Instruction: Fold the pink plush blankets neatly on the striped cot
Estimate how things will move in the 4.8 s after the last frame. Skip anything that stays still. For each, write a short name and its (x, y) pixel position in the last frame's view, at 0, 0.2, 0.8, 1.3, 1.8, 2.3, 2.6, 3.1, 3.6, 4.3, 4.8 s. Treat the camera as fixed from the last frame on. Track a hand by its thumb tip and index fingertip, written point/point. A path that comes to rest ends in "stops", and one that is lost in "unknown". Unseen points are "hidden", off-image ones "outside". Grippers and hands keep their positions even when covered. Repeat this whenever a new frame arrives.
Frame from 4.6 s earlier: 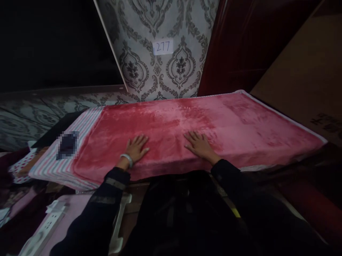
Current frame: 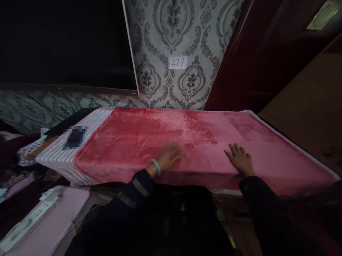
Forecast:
pink plush blanket: (191, 144) (191, 144) (191, 144) (191, 144) (191, 144) (191, 144) (191, 144) (191, 144) (191, 144) (176, 140) (177, 141)
left hand: (179, 159)/(181, 151) (150, 147)/(147, 138) (146, 150)/(143, 142) (147, 150)/(144, 142) (142, 151)/(144, 143) (156, 156)/(150, 145) (175, 176)/(182, 171) (105, 151)/(104, 144) (93, 141)/(94, 138) (96, 142)/(98, 139) (91, 136)/(92, 134)
right hand: (226, 151)/(229, 145) (227, 151)/(229, 145) (179, 151)/(180, 143) (247, 156)/(253, 150) (147, 156)/(147, 147) (190, 153)/(193, 146) (182, 154)/(181, 147) (178, 158)/(178, 150) stops

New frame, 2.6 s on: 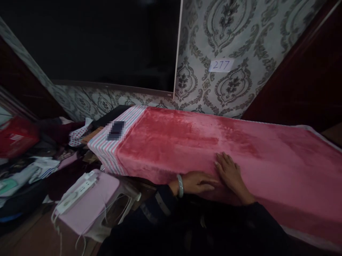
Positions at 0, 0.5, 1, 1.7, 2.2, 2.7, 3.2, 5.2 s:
pink plush blanket: (227, 148) (227, 148) (227, 148) (218, 145) (228, 148) (258, 150) (303, 168) (214, 141)
left hand: (215, 187)/(221, 182) (139, 145)/(138, 138) (130, 134)/(130, 132) (133, 136)/(134, 133) (131, 130)/(131, 127) (121, 118)/(123, 116) (117, 103)/(118, 101) (137, 89)/(140, 88)
right hand: (217, 162)/(215, 155) (211, 166)/(210, 156) (210, 166)/(210, 156) (210, 164)/(210, 156) (210, 164)/(210, 155) (207, 155)/(208, 145) (197, 153)/(199, 140) (226, 101)/(227, 100)

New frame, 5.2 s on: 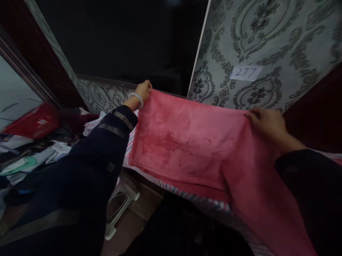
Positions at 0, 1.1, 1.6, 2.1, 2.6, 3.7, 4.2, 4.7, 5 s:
pink plush blanket: (224, 156) (214, 156) (226, 159) (231, 161) (234, 163) (218, 155) (217, 157) (238, 157) (218, 150)
right hand: (246, 113)/(248, 113) (222, 136)/(221, 132) (210, 171)/(205, 163) (220, 175)/(212, 169) (221, 180)/(214, 168) outside outside outside (223, 168)/(215, 163)

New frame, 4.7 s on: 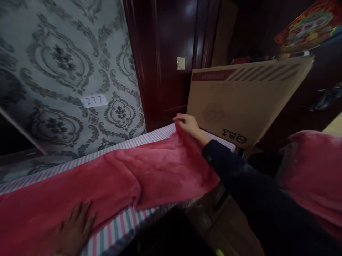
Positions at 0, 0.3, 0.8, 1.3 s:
pink plush blanket: (126, 179) (99, 194) (88, 205) (87, 203)
left hand: (93, 215)/(95, 206) (79, 224)/(86, 210) (131, 189)/(134, 181) (153, 160)/(154, 160)
right hand: (179, 122)/(172, 120) (112, 208)/(99, 213) (169, 176)/(166, 166) (169, 172)/(166, 167)

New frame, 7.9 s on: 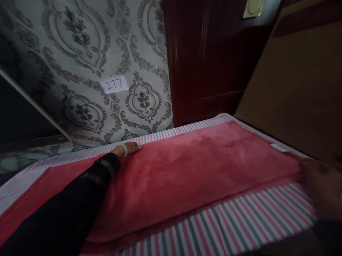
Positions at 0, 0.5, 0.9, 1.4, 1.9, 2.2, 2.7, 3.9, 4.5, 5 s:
pink plush blanket: (158, 181) (167, 166) (178, 164) (203, 162) (213, 161) (214, 163) (206, 158) (178, 154) (181, 153) (168, 162)
left hand: (139, 147)/(136, 148) (155, 138)/(151, 140) (162, 134)/(157, 138) (213, 123)/(213, 120) (225, 117)/(230, 112) (232, 121)/(232, 118) (222, 127)/(220, 124) (255, 174)/(261, 172) (280, 171)/(284, 170) (217, 196)/(227, 185)
right hand: (299, 162)/(308, 165) (308, 155)/(305, 150) (308, 154)/(305, 151) (307, 154)/(306, 150) (322, 144)/(313, 137) (318, 151)/(311, 145) (316, 150)/(310, 145) (323, 151)/(313, 150) (326, 153)/(316, 149) (326, 154)/(319, 150)

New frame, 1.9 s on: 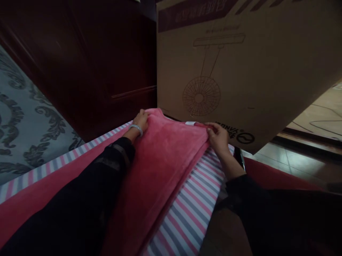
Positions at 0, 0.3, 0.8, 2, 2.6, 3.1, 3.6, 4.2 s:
pink plush blanket: (144, 178) (149, 176) (137, 176) (84, 201) (94, 194) (48, 242) outside outside
left hand: (147, 121)/(151, 114) (155, 123)/(156, 119) (147, 132)/(146, 128) (177, 180)/(182, 172) (194, 163)/(196, 159) (145, 244)/(156, 211) outside outside
right hand: (207, 130)/(203, 126) (207, 134)/(204, 130) (207, 134)/(204, 131) (209, 133)/(205, 133) (211, 134)/(207, 132) (211, 135)/(208, 133) (206, 151)/(198, 148) (206, 154)/(199, 148)

